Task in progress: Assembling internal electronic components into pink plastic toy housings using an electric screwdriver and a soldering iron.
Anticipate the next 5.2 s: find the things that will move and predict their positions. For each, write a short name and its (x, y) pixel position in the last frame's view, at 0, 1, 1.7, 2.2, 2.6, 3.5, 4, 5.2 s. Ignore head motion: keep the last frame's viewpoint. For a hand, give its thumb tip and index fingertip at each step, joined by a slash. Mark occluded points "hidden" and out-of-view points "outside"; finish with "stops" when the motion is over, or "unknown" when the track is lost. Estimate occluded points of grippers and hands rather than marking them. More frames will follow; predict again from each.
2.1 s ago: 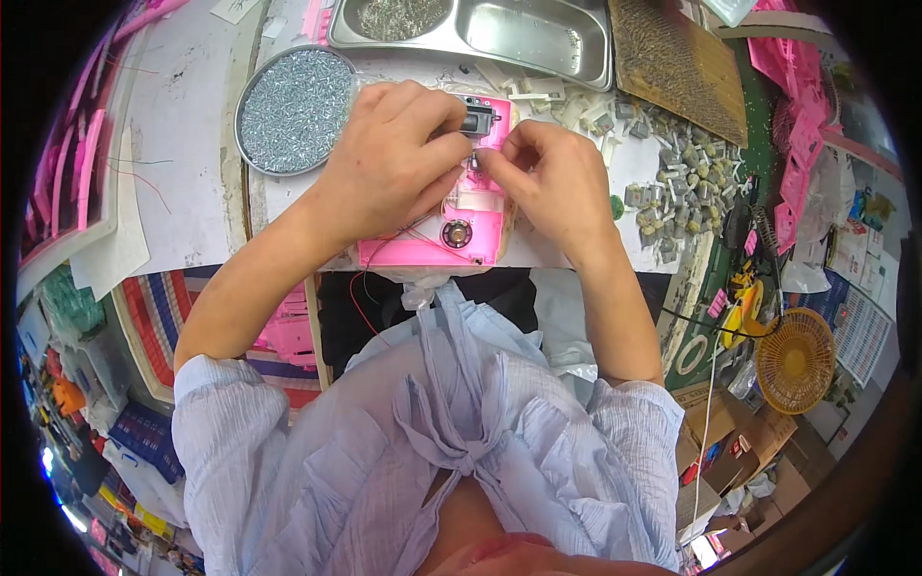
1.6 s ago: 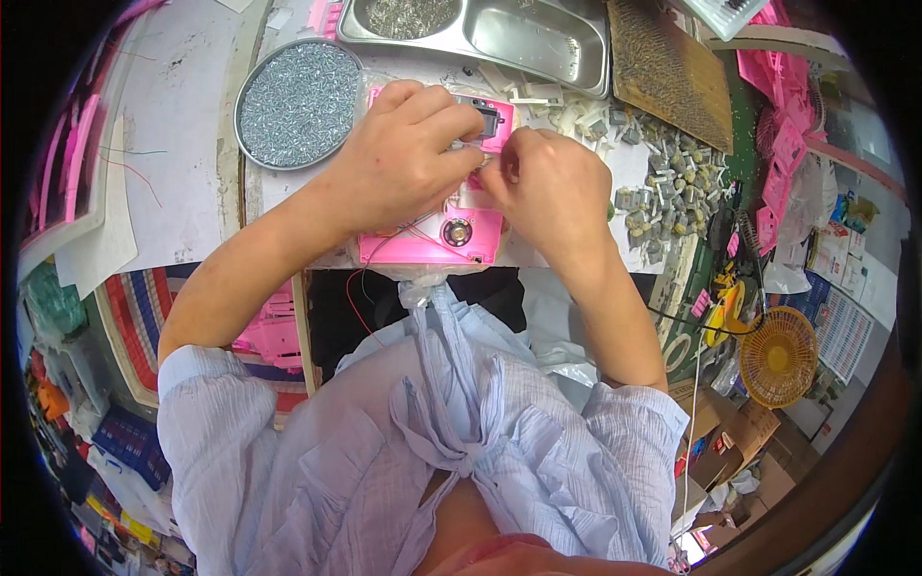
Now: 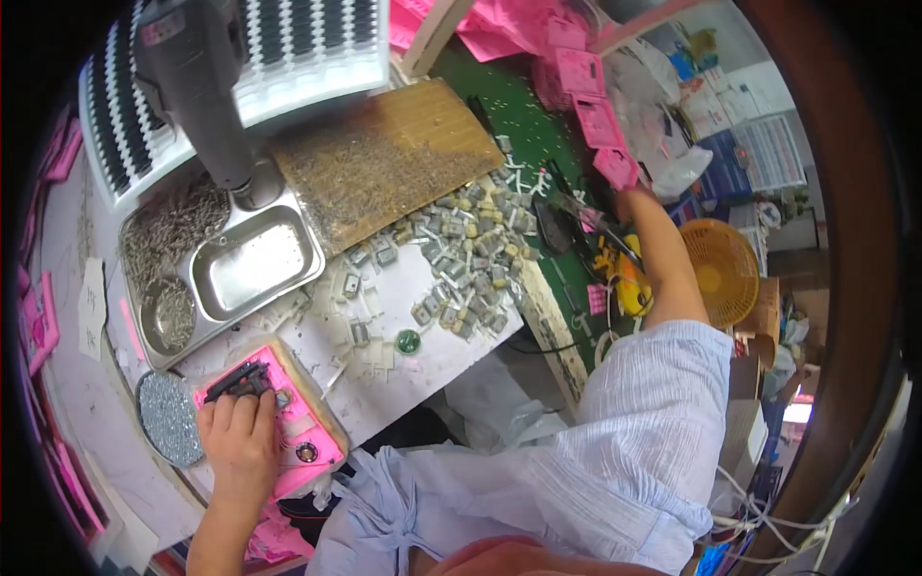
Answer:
pink plastic back cover: (617, 168) (282, 293) (274, 420) (264, 424) (269, 417) (266, 425) stops
left hand: (269, 420)/(266, 393) (245, 437)/(232, 391) (254, 431)/(207, 390) (253, 443)/(211, 411) (268, 461)/(226, 428) (254, 466)/(230, 429) (184, 422)/(179, 420) (171, 411)/(163, 415)
right hand: (625, 211)/(628, 202) (349, 381)/(371, 266) (339, 413)/(326, 359) (319, 415)/(293, 382) (335, 417)/(308, 381) (316, 426)/(292, 390) (180, 384)/(173, 378) (263, 343)/(265, 335)

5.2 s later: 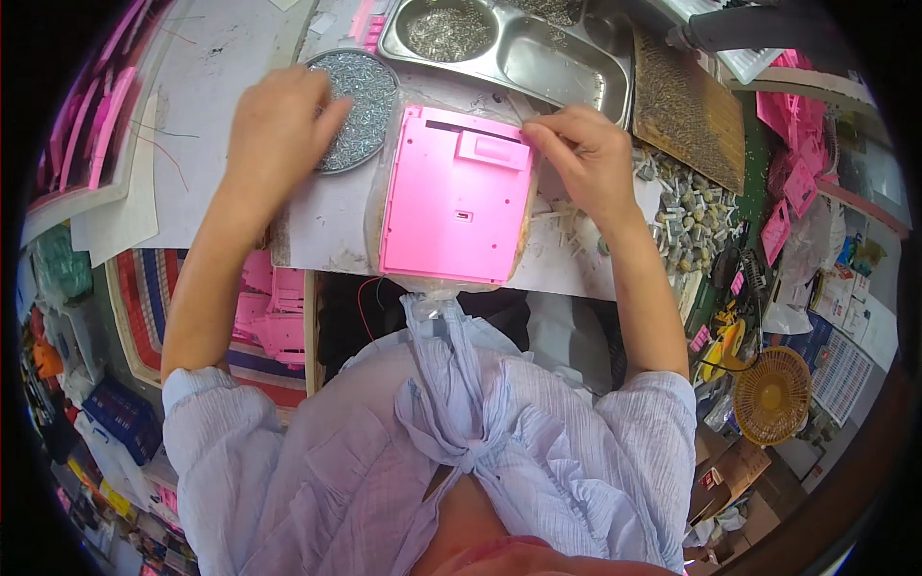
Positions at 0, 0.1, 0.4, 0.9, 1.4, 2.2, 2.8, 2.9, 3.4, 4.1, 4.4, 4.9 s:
gray electric screwdriver: (756, 27) (756, 27) (756, 27) (756, 27) hidden hidden (686, 44) (678, 57) (671, 286) (684, 301) (682, 347) (637, 361)
left hand: (339, 106)/(321, 102) (327, 109)/(311, 105) (321, 122)/(311, 116) (328, 113)/(320, 110) (499, 204)/(498, 196) (321, 115)/(315, 112) (383, 162)/(376, 157) (424, 215)/(427, 205) (450, 238)/(450, 227) (342, 99)/(336, 94) (331, 95)/(327, 96) (459, 238)/(472, 227)
right hand: (529, 133)/(531, 129) (524, 134)/(526, 129) (535, 82)/(531, 68) (341, 64)/(350, 65) (481, 35)/(485, 42) (489, 254)/(499, 242) unknown

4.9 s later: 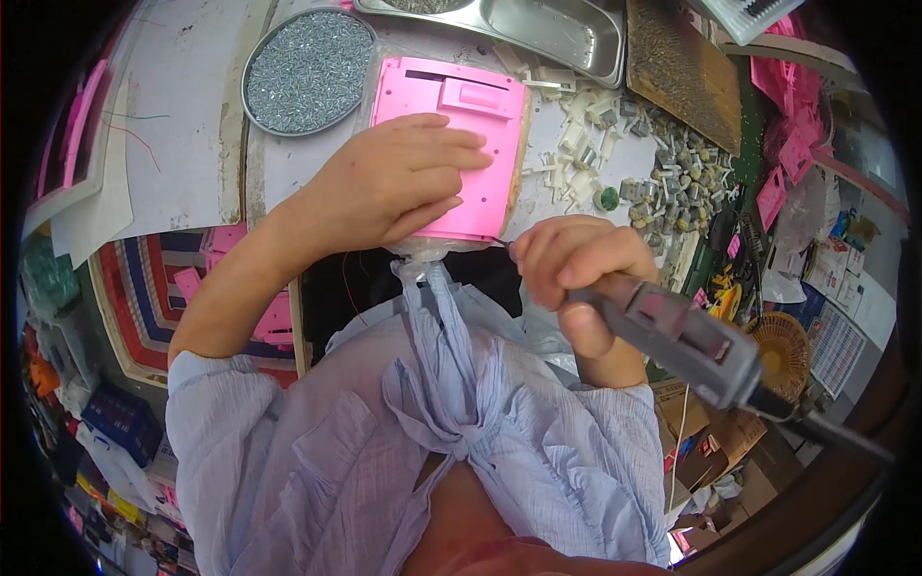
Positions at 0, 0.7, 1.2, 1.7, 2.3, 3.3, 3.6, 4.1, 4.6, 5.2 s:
gray electric screwdriver: (648, 320) (616, 317) (694, 226) (709, 171) (649, 196) (678, 195) (703, 80) (668, 43) (651, 114) (574, 12)
left hand: (446, 194)/(459, 181) (448, 195)/(453, 184) (452, 200)/(447, 191) (448, 198)/(448, 187) (419, 192)/(411, 189) (419, 185)/(415, 185) (411, 183)/(408, 188) (415, 184)/(409, 189) (421, 184)/(421, 170) (392, 177)/(365, 171)
right hand: (553, 324)/(568, 281) (511, 278)/(531, 254) (566, 210)/(581, 191) (600, 210)/(594, 161) (532, 228)/(530, 173) (603, 217)/(593, 155) (631, 55)/(620, 27) (549, 40)/(555, 33) (674, 302)/(601, 155) (711, 170)/(603, 42)

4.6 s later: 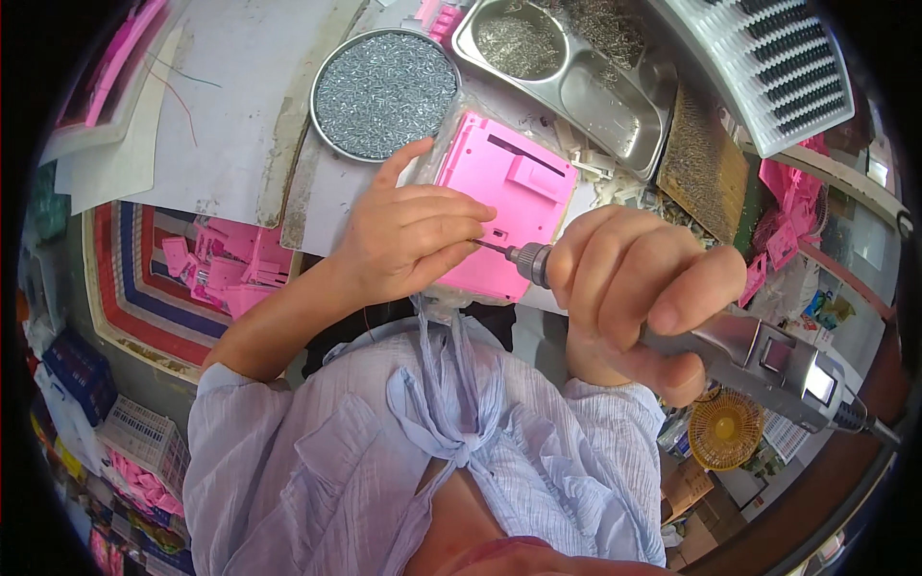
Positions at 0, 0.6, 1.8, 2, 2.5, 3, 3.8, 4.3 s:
gray electric screwdriver: (713, 343) (721, 310) (642, 83) (645, 154) (654, 279) (615, 324) (568, 311) (567, 401)
left hand: (470, 242)/(477, 233) (444, 228)/(423, 218) (450, 216)/(441, 222) (448, 218)/(438, 224) (438, 196)/(442, 185) (433, 197)/(426, 186) (418, 208)/(408, 193) (417, 254)/(435, 238)
right hand: (686, 415)/(671, 328) (725, 363)/(707, 282) (511, 85)/(532, 91) (507, 116)/(531, 121) (649, 334)/(578, 209) (577, 339)/(541, 213) (439, 297)/(456, 259) (505, 413)/(491, 320)

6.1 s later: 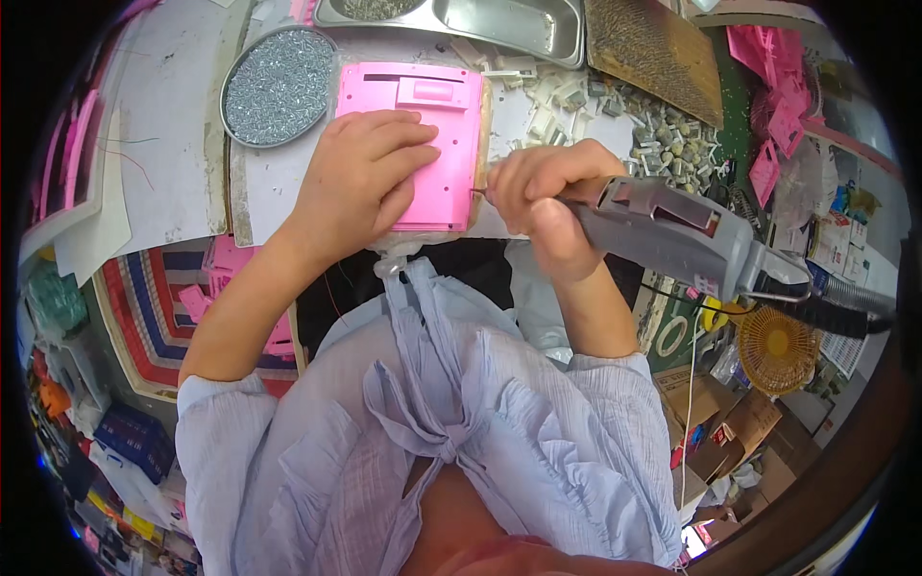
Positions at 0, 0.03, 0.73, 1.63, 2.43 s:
pink plastic back cover: (412, 147) (412, 147) (196, 212) hidden hidden
gray electric screwdriver: (648, 228) (651, 236) (780, 227) (738, 60) hidden
left hand: (403, 171)/(430, 149) (403, 168)/(431, 146) (149, 231)/(139, 226) unknown
right hand: (534, 220)/(537, 198) (538, 222)/(540, 201) (779, 222)/(760, 153) (677, 93)/(728, 50) (454, 132)/(447, 152)

